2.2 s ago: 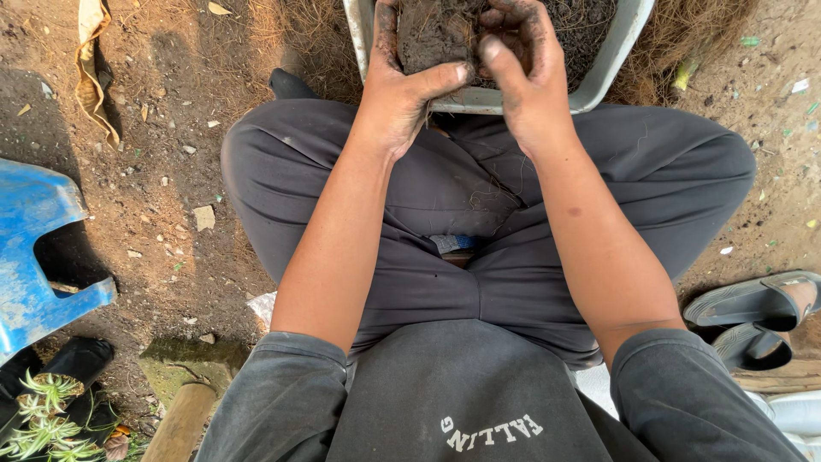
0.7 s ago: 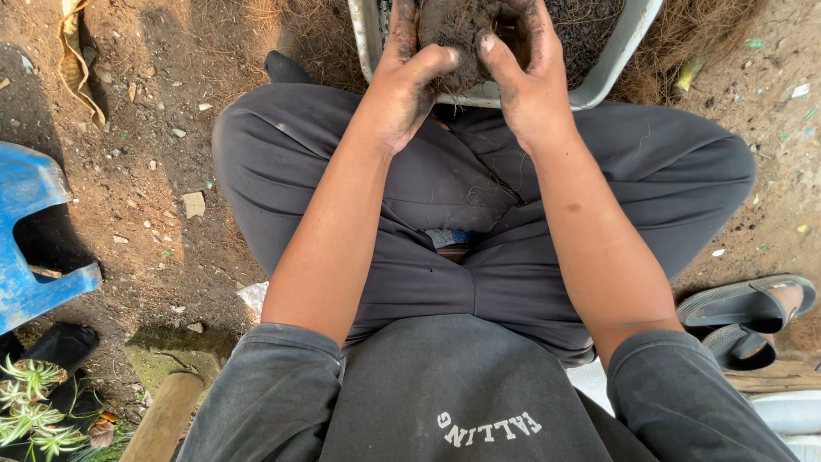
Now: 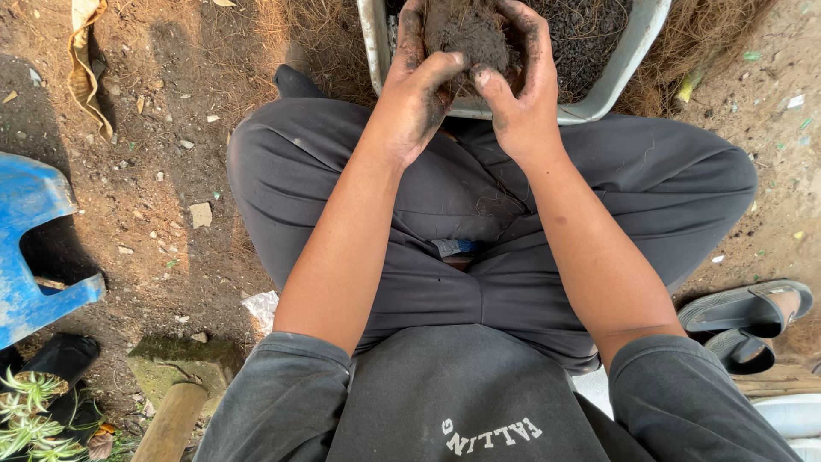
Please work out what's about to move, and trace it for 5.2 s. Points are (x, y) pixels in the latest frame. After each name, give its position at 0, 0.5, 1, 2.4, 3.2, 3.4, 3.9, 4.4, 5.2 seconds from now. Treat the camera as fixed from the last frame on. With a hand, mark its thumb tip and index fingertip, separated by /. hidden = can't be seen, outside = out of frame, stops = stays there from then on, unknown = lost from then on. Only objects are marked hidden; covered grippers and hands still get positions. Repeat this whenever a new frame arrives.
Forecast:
soil ball with plant stem: (464, 38) (475, 36) (465, 38) (467, 50) (465, 53) (465, 53) (461, 57) (460, 62) (444, 56)
left hand: (453, 64)/outside (463, 66)/outside (434, 56)/outside (462, 59)/outside (480, 71)/(446, 5) (477, 73)/(450, 3) (465, 60)/(449, 2) (464, 64)/(454, 15) (458, 49)/(441, 5)
right hand: (480, 80)/(505, 14) (494, 67)/(516, 7) (482, 69)/(509, 6) (498, 56)/(507, 4) (509, 47)/(509, 3) (506, 49)/(507, 5) (508, 57)/(507, 14) (494, 58)/(499, 29) (485, 72)/(515, 25)

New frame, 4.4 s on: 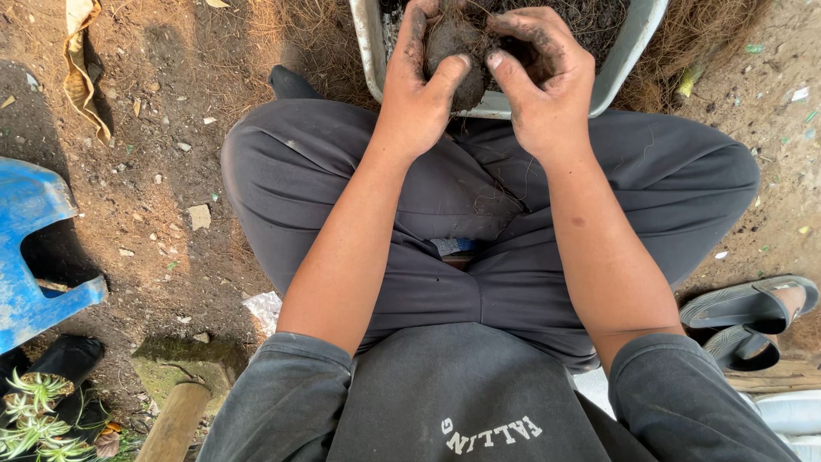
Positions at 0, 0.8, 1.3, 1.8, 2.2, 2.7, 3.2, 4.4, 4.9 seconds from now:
soil ball with plant stem: (457, 59) (441, 54) (434, 50) (436, 48) (430, 45) (441, 50) (440, 53) (445, 61) (451, 62)
left hand: (462, 61)/(450, 11) (455, 46)/(437, 2) (442, 36)/outside (435, 34)/outside (432, 33)/outside (421, 34)/(419, 4) (429, 49)/(413, 4) (428, 55)/(438, 9) (441, 52)/outside
right hand: (491, 55)/(495, 26) (482, 69)/(512, 21) (496, 100)/(485, 32) (473, 104)/(459, 38) (481, 99)/(458, 55) (484, 92)/(461, 46) (494, 88)/(473, 54) (493, 85)/(463, 58) (504, 79)/(470, 47)

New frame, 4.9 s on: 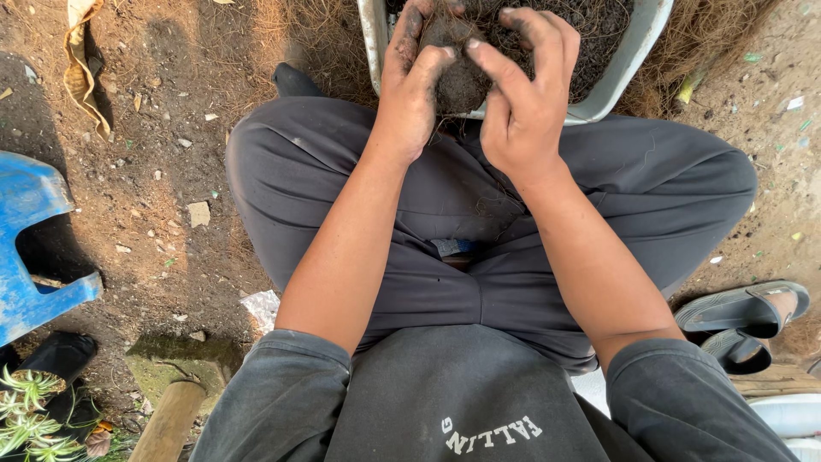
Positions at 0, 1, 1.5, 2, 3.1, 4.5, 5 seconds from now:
left hand: (444, 54)/outside (451, 60)/outside (431, 61)/outside (446, 58)/outside (471, 67)/outside (463, 76)/(444, 1) (459, 52)/outside
right hand: (506, 82)/(473, 50) (507, 81)/(475, 57) (509, 81)/(476, 53) (509, 79)/(477, 44) (512, 77)/(513, 19) (488, 63)/(490, 11) (493, 56)/(498, 1)

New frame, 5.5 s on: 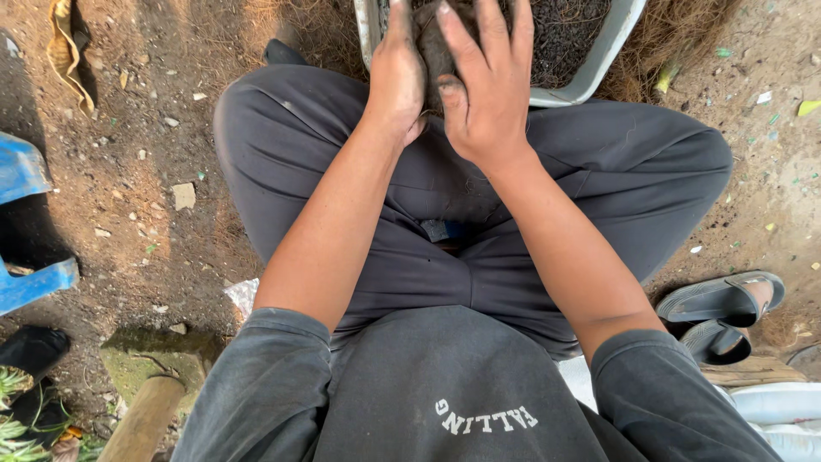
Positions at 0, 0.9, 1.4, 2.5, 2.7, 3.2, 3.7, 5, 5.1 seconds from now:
soil ball with plant stem: (444, 54) (460, 63) (462, 56) (473, 70) (468, 66) (472, 58) (473, 62) (474, 29) (468, 15)
left hand: outside/(450, 10) (433, 2)/(475, 11) outside/(483, 0) (450, 2)/(494, 8) (450, 8)/(488, 18) (442, 6)/(486, 3) (458, 10)/(495, 28) outside outside
right hand: (447, 75)/(449, 8) (453, 97)/(447, 34) (466, 97)/(466, 16) (446, 105)/(454, 39) (449, 89)/(451, 42) (439, 116)/(467, 29) (447, 86)/(458, 37) (439, 69)/(447, 4) (447, 77)/outside

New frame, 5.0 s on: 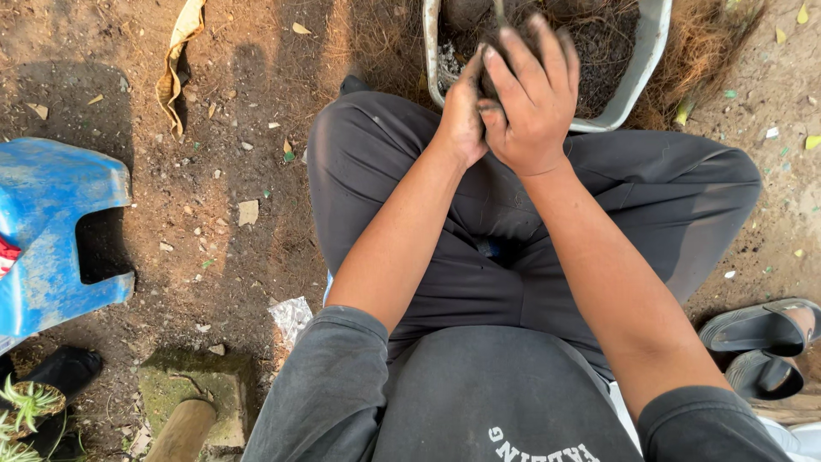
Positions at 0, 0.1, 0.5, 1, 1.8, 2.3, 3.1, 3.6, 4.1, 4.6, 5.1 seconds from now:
soil ball with plant stem: (508, 74) (504, 63) (549, 83) (543, 131) (490, 138) (497, 138) (506, 133) (520, 125) (509, 135) (532, 134) (519, 135)
left hand: (479, 47)/(514, 49) (467, 48)/(505, 35) (555, 102)/(532, 36) (546, 114)/(565, 104) (510, 141)/(519, 115) (522, 138)/(538, 93) (532, 136)/(537, 100) (529, 109)/(532, 81) (528, 132)/(543, 102) (552, 143)/(559, 95) (524, 138)/(534, 99)
right hand: (484, 102)/(491, 51) (491, 108)/(507, 39) (638, 68)/(564, 40) (594, 99)/(543, 92) (512, 96)/(490, 97) (508, 100)/(490, 102) (517, 106)/(505, 101) (546, 112)/(534, 96) (521, 100)/(512, 108) (560, 107)/(529, 90) (562, 105)/(533, 98)

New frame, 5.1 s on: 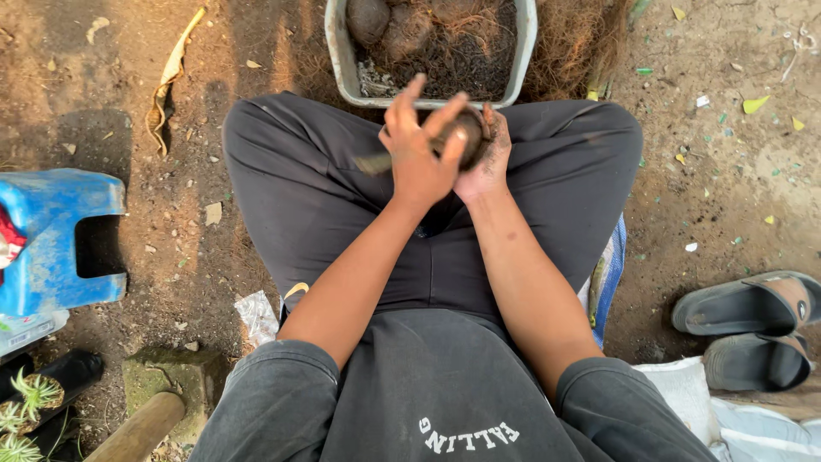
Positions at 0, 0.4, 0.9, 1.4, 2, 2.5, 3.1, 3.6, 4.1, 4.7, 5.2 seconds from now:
soil ball with plant stem: (457, 135) (460, 132) (438, 126) (463, 135) (467, 132) (460, 130) (457, 139) (453, 143) (451, 129) (469, 137) (463, 141)
left hand: (460, 136)/(462, 100) (470, 130)/(466, 94) (425, 102)/(427, 95) (481, 127)/(474, 98) (467, 121)/(472, 89) (450, 118)/(454, 84) (471, 129)/(486, 94) (456, 108)/(442, 64) (411, 103)/(411, 68) (428, 105)/(414, 73) (451, 123)/(435, 82)
right hand: (491, 104)/(465, 101) (493, 106)/(453, 104) (462, 113)/(449, 103) (495, 101)/(468, 103) (503, 100)/(469, 94) (500, 106)/(470, 100) (467, 104)/(454, 100) (486, 99)/(450, 106) (502, 95)/(460, 102) (531, 96)/(465, 105) (475, 114)/(465, 112)

